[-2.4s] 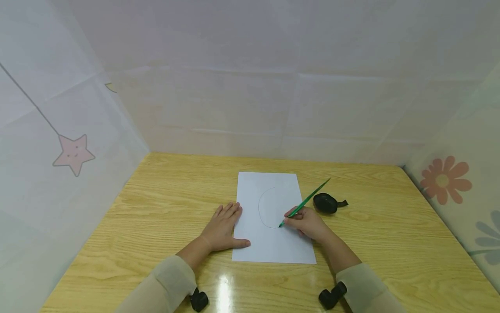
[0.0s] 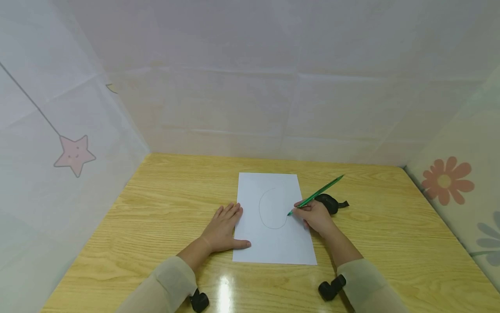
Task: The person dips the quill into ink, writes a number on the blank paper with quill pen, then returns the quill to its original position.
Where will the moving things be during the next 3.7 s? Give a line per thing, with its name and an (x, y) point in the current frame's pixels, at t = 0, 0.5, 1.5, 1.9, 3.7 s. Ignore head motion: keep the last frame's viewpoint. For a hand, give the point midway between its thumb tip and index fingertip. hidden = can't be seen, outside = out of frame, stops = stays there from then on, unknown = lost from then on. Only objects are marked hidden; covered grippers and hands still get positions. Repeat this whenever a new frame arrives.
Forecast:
green feather quill pen: (316, 194) (315, 193) (313, 189) (312, 188) (305, 186)
right hand: (300, 210) (299, 208) (297, 203) (296, 202) (289, 199)

